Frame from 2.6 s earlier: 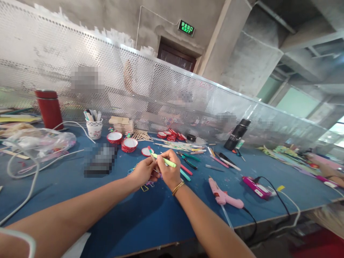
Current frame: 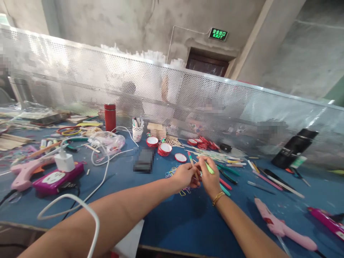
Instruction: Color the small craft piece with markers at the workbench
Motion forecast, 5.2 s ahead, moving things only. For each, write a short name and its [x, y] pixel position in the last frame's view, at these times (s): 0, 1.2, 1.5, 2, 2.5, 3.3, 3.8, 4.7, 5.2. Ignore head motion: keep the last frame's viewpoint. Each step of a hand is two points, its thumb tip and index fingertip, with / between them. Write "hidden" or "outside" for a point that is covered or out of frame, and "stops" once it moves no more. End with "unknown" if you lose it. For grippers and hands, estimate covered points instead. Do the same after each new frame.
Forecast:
right hand: [201, 158]/[198, 160] [202, 157]/[199, 158] [203, 157]/[198, 158] [203, 157]/[201, 155] [208, 157]/[206, 156] [202, 158]/[203, 163] stops

